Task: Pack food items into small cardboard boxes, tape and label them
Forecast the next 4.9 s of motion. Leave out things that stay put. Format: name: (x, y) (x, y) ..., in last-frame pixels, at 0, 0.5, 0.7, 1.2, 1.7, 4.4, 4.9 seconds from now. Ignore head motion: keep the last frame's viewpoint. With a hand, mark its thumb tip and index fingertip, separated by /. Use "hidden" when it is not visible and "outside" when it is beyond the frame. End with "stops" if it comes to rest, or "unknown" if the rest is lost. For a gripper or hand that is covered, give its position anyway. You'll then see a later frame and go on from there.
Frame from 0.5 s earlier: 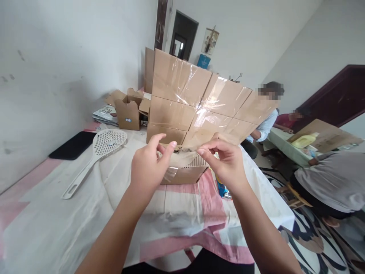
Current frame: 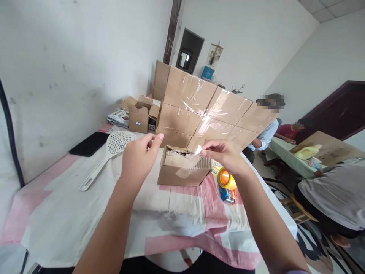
strip of clear tape: (190, 163) (194, 152) (210, 162) (199, 158) (201, 158) (200, 165) hidden
left hand: (161, 137)/(159, 150) (180, 155)/(186, 152) (179, 155)/(187, 154) (186, 157)/(187, 159) (205, 174)/(206, 172) (204, 184)/(206, 171) (206, 203)/(208, 200)
right hand: (200, 153)/(201, 154) (200, 148)/(200, 149) (213, 160)/(214, 161) (198, 151)/(203, 146) (200, 147)/(203, 148) unknown

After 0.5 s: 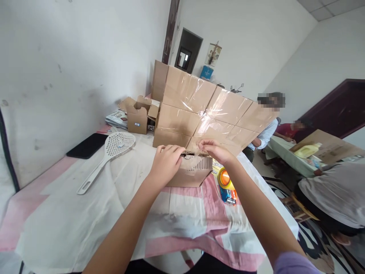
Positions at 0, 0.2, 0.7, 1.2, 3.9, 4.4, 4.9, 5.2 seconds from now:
strip of clear tape: (194, 152) (210, 163) (199, 159) (202, 159) (200, 166) hidden hidden hidden
left hand: (180, 156)/(185, 153) (178, 156)/(187, 155) (186, 157)/(187, 159) (205, 175)/(207, 173) (204, 184)/(206, 171) (207, 204)/(209, 200) (206, 203)/(208, 207) (205, 203)/(208, 206)
right hand: (200, 149)/(200, 149) (213, 160)/(214, 161) (198, 151)/(203, 146) (200, 147)/(203, 148) unknown

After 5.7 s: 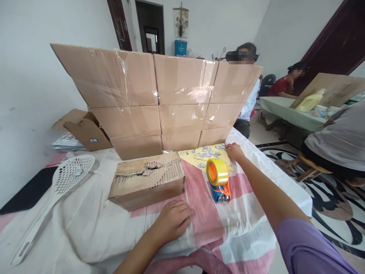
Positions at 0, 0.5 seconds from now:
small blue and white label sticker: (226, 146) (233, 143)
right hand: (227, 150)/(224, 149) (232, 144)/(234, 145)

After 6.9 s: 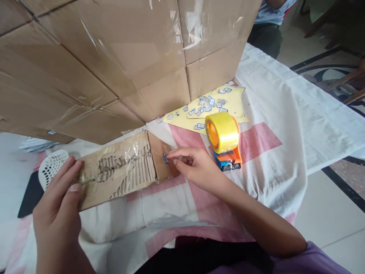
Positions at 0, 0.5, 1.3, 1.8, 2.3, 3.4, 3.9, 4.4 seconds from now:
small cardboard box with torn top: (123, 169) (124, 169) (122, 167) (123, 165) (124, 168) outside (322, 70) (263, 34)
small blue and white label sticker: (166, 158) (163, 158) (164, 158) (163, 156) (166, 158) hidden (335, 98) (261, 44)
left hand: (84, 183)/(81, 160) (85, 182)/(82, 160) (83, 181)/(81, 161) (82, 179)/(83, 160) (79, 180)/(83, 162) (102, 170)/(105, 162) (108, 170)/(111, 168) (105, 167)/(109, 163)
right hand: (175, 162)/(164, 159) (171, 164)/(166, 154) (167, 159)/(159, 158) (165, 160)/(161, 156) (169, 193)/(162, 135) unknown

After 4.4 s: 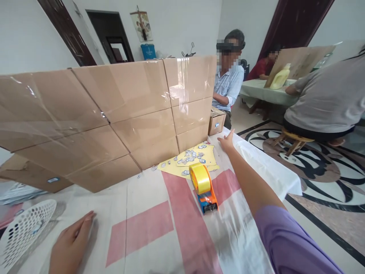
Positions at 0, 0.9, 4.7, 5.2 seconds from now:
small cardboard box with tabbed flaps: (40, 175) (39, 170) (122, 230) (121, 225)
white Super Meal food pouch: (5, 194) (5, 194) (5, 194) outside
left hand: (91, 219)/(95, 214) (27, 165)/(25, 171) (14, 204)/(15, 204) unknown
right hand: (217, 138)/(234, 130) (232, 192)/(237, 178) (135, 255)/(143, 217) (128, 201)/(136, 189)

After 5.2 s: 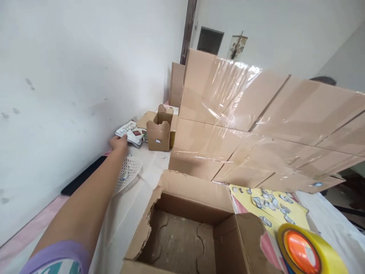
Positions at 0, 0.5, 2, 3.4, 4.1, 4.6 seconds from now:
small cardboard box with tabbed flaps: (191, 232) (172, 254) (223, 244) outside stops
white Super Meal food pouch: (127, 143) (77, 167) (225, 227) hidden hidden hidden
right hand: (217, 217)/(213, 202) outside (293, 271)/(257, 230) (291, 252)/(277, 239) (288, 255)/(277, 238) outside/(346, 240)

